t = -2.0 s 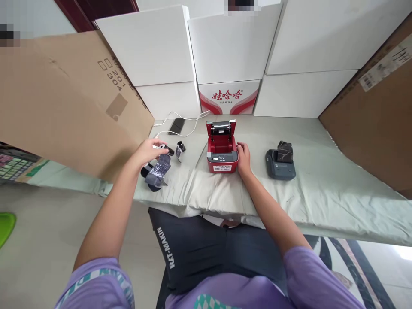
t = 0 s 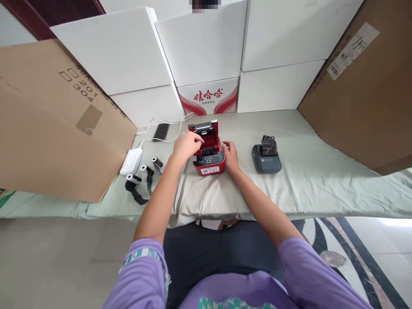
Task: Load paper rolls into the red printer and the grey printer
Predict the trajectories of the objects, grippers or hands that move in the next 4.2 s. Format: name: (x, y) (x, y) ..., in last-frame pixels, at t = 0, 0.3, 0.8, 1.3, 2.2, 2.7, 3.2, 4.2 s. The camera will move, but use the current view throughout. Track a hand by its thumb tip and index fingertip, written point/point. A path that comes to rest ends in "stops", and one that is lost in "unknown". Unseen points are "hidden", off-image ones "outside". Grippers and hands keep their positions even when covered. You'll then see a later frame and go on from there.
red printer: (209, 157) (208, 156) (208, 156) (208, 154) (208, 155) (234, 120) (253, 119) (251, 120)
grey printer: (267, 160) (267, 160) (267, 160) (267, 160) (267, 160) (267, 160) (267, 160) (209, 163)
left hand: (199, 142)/(203, 143) (201, 128)/(203, 122) (204, 152)/(207, 152) (201, 152)/(205, 151) (194, 155)/(194, 146) (223, 122)/(226, 116) (245, 121)/(236, 120) (211, 175)/(202, 154)
right hand: (223, 144)/(222, 143) (224, 144)/(222, 143) (223, 143)/(222, 143) (223, 143)/(222, 143) (214, 156)/(216, 145) (239, 135)/(237, 122) (260, 129)/(260, 121) (218, 149)/(215, 146)

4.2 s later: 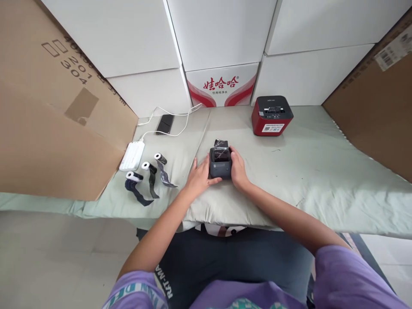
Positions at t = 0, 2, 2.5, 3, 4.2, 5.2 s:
white paper roll with dark tail: (134, 177) (134, 177) (134, 177) (134, 177) (134, 177) (212, 144)
dark marbled paper roll: hidden (222, 154) (222, 154) (222, 153) (173, 153) (173, 152)

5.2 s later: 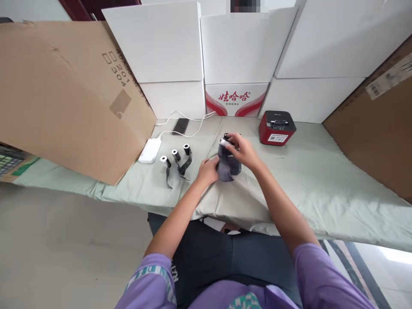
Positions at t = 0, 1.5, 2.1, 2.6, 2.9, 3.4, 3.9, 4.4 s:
red printer: (277, 128) (277, 128) (277, 128) (277, 128) (277, 128) (277, 128) (278, 129) (239, 144)
grey printer: (232, 161) (230, 162) (230, 162) (230, 162) (260, 164) (290, 167) stops
left hand: (226, 174)/(225, 156) (226, 175)/(226, 153) (224, 175)/(225, 155) (222, 175)/(222, 154) (255, 180)/(250, 156) (289, 186)/(276, 161) (267, 124)/(270, 127) (225, 146)/(229, 150)
right hand: (224, 145)/(222, 138) (234, 155)/(231, 146) (233, 156)/(232, 146) (233, 154)/(231, 147) (264, 154)/(259, 147) (295, 155)/(288, 151) (281, 135)/(282, 124) (242, 157)/(250, 133)

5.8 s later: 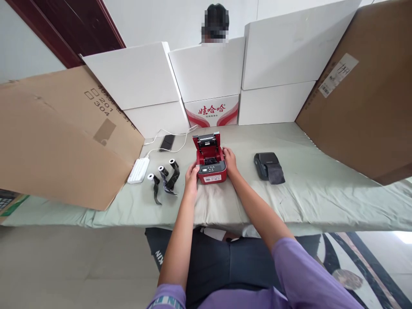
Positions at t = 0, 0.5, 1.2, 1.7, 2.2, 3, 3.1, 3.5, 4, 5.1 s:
dark paper roll with hollow core: (210, 160) (210, 160) (176, 158) (141, 187) stops
dark paper roll with white core: (153, 179) (153, 179) (153, 179) (153, 179) (152, 176) (209, 160) (210, 161) (210, 161) hidden hidden
left hand: (199, 165)/(199, 161) (205, 158)/(205, 155) (181, 162)/(177, 155) (144, 189)/(141, 184) (154, 180)/(156, 170) (210, 161)/(214, 161) (210, 152)/(213, 153) (203, 147)/(207, 153) (203, 160)/(209, 161) (217, 176)/(202, 156)
right hand: (225, 146)/(222, 147) (224, 148)/(221, 149) (225, 148)/(221, 150) (223, 148)/(221, 151) (224, 148)/(221, 150) (224, 148)/(221, 151) (224, 148)/(220, 151) (223, 148)/(221, 150) (218, 154)/(217, 145) (217, 178)/(218, 155)

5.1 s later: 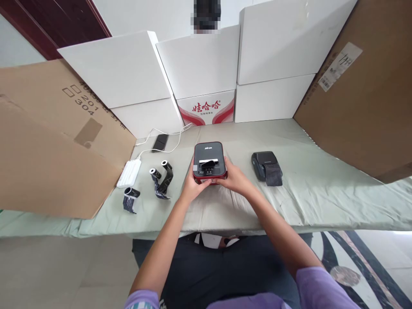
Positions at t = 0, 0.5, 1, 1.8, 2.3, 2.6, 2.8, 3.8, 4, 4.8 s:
red printer: (209, 163) (242, 121) (245, 123) stops
grey printer: (265, 166) (265, 166) (265, 166) (219, 172) stops
left hand: (212, 179)/(196, 157) (246, 133)/(228, 115) (249, 135)/(231, 124) (212, 182)/(210, 160) (207, 175)/(211, 166) (207, 175)/(211, 171) (206, 175)/(210, 172) (204, 180)/(210, 170) (203, 178)/(212, 174) (203, 178)/(209, 163)
right hand: (211, 181)/(213, 156) (244, 134)/(246, 121) (255, 129)/(254, 123) (226, 151)/(219, 153) (226, 157)/(220, 156) (226, 158)/(220, 158) (225, 159)/(220, 157) (227, 157)/(226, 152) (226, 157)/(226, 151) (225, 157)/(221, 150)

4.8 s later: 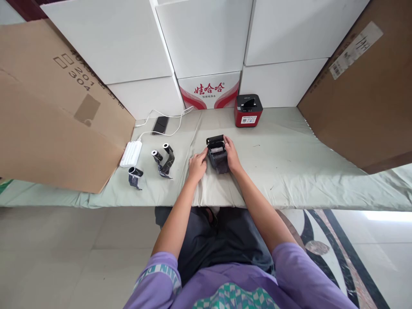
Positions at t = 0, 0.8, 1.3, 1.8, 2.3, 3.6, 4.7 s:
dark paper roll with white core: (156, 155) (156, 155) (156, 155) (156, 155) (156, 155) (161, 129) (218, 151)
white paper roll with dark tail: (217, 150) (217, 150) (217, 152) (227, 136) (156, 141) (143, 167) (143, 167)
right hand: (226, 142)/(223, 135) (221, 148)/(216, 143) (220, 153)/(220, 148) (226, 140)/(231, 135) (155, 145)/(156, 137) (160, 135)/(155, 124) (224, 138)/(226, 128)

